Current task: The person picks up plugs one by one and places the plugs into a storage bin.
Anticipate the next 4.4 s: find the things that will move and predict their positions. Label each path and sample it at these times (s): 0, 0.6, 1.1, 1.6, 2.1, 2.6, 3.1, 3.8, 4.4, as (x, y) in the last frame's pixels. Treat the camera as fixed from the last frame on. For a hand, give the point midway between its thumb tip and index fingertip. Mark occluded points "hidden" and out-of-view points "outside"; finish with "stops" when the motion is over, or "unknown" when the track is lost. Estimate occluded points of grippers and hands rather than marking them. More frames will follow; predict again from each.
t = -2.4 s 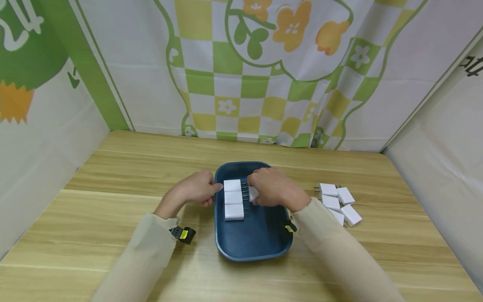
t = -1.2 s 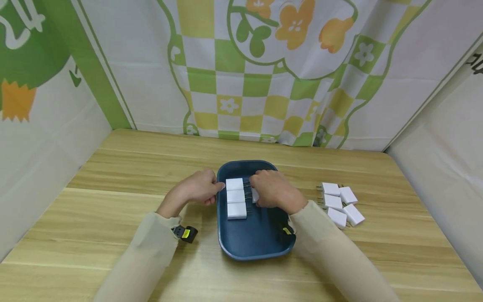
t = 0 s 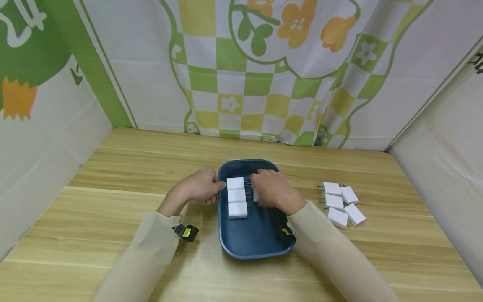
right hand: (249, 192) (249, 191) (249, 192) (248, 192) (250, 192) (255, 193) (265, 195) (282, 189) (306, 181)

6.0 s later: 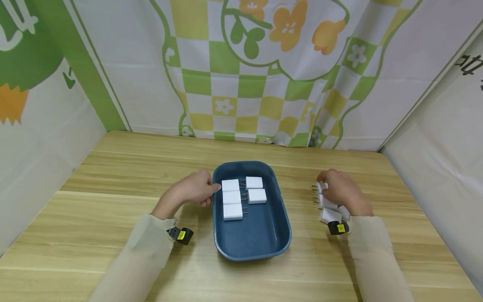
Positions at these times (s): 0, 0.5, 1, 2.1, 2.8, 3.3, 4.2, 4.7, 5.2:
white plug adapter: (321, 188) (321, 188) (321, 188) (323, 181) (319, 177) (312, 176) (290, 182) (283, 186) (269, 188)
right hand: (313, 185) (310, 186) (310, 187) (308, 181) (305, 176) (298, 177) (279, 183) (272, 186) (257, 188)

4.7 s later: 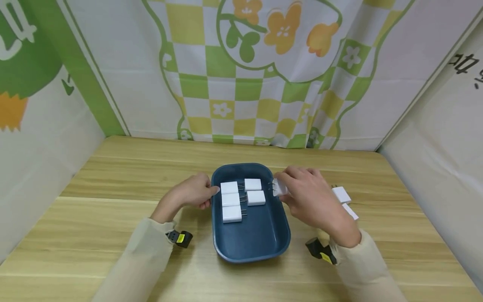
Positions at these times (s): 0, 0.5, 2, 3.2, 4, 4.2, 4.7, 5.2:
white plug adapter: (279, 187) (265, 189) (252, 197) (252, 209) (252, 210) (252, 210) (253, 209) (258, 209)
right hand: (270, 187) (255, 190) (243, 196) (246, 205) stops

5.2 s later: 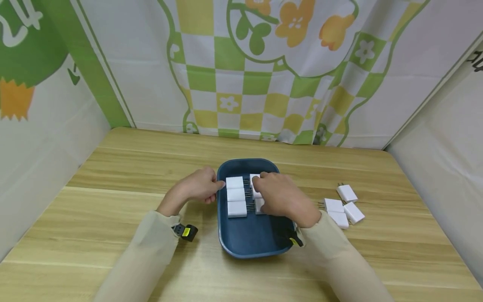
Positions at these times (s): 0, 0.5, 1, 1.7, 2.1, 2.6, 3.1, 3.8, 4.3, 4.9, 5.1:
right hand: (252, 198) (261, 196) (274, 196) (296, 190) (307, 187) (317, 191) (322, 197) (324, 202) (322, 202) stops

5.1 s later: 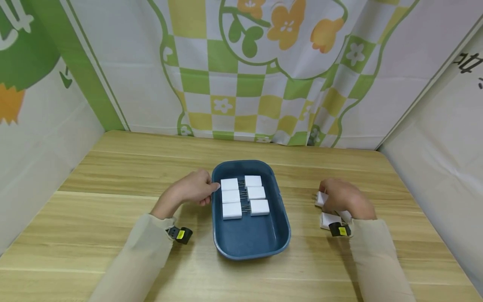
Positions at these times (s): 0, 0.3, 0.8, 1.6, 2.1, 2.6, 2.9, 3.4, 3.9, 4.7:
white plug adapter: (322, 200) (322, 196) (320, 191) (310, 189) (297, 195) (285, 200) (281, 203) (273, 203) (259, 204) (254, 214)
right hand: (314, 201) (313, 198) (308, 191) (297, 190) (286, 195) (278, 200) (273, 202) (266, 203) (253, 203) (247, 211)

